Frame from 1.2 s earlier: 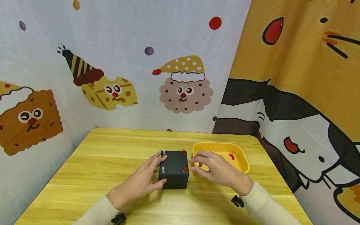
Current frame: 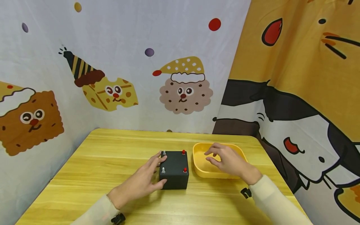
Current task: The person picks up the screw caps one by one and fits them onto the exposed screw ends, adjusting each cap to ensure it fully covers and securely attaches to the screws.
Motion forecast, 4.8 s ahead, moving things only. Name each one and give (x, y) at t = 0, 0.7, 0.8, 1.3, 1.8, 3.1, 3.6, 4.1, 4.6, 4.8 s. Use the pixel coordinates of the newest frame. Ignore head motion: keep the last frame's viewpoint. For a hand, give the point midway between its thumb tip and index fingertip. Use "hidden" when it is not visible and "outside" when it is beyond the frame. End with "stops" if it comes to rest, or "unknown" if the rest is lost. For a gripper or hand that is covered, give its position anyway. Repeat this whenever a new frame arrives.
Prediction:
right hand: (207, 159) (214, 155) (215, 155) (219, 152) (223, 150) (234, 155) (235, 155) (235, 156) (236, 154) (234, 153)

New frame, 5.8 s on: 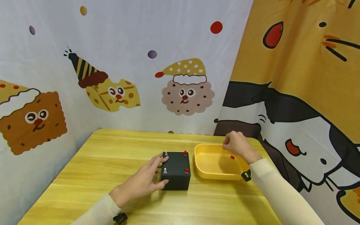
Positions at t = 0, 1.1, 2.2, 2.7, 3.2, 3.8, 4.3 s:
small red screw cap: hidden (212, 146) (200, 152) (196, 153) (192, 154) (186, 155) (181, 158)
right hand: (225, 147) (213, 148) (201, 155) (196, 156) (192, 156) (186, 158) (181, 160)

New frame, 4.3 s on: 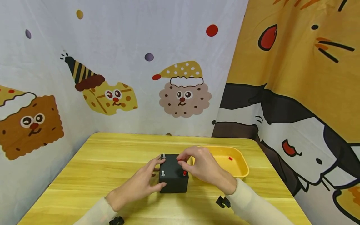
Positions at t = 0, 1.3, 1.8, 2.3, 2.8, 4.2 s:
small red screw cap: (179, 161) (169, 168) (165, 169) (164, 170) stops
right hand: (179, 163) (168, 169) (165, 171) (164, 171) stops

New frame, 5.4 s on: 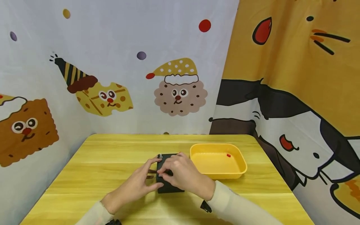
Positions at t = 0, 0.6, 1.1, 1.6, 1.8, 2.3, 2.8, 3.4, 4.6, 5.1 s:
right hand: (160, 176) (161, 175) (163, 174) (165, 174) (166, 173) (170, 169) (176, 165) (183, 160) (199, 155) (206, 151)

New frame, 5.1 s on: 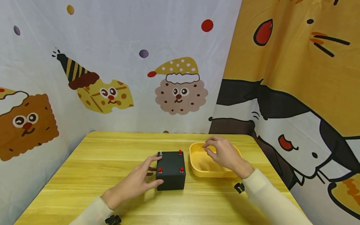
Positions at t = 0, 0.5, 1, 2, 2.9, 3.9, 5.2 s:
right hand: (206, 150) (212, 148) (217, 149) (224, 153) (229, 155) (231, 155) (221, 146)

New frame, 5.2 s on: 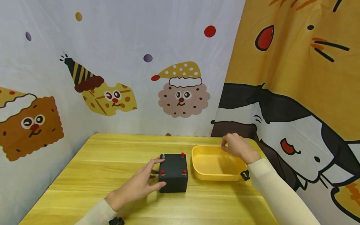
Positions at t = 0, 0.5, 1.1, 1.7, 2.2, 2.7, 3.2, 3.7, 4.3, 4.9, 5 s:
small red screw cap: hidden (218, 146) (212, 146) (203, 146) (196, 146) (189, 146) (183, 147) (176, 147) (170, 147) (166, 150) (165, 150)
right hand: (223, 149) (219, 147) (212, 148) (204, 149) (196, 148) (189, 148) (183, 149) (175, 148) (169, 148) (165, 151) (164, 151)

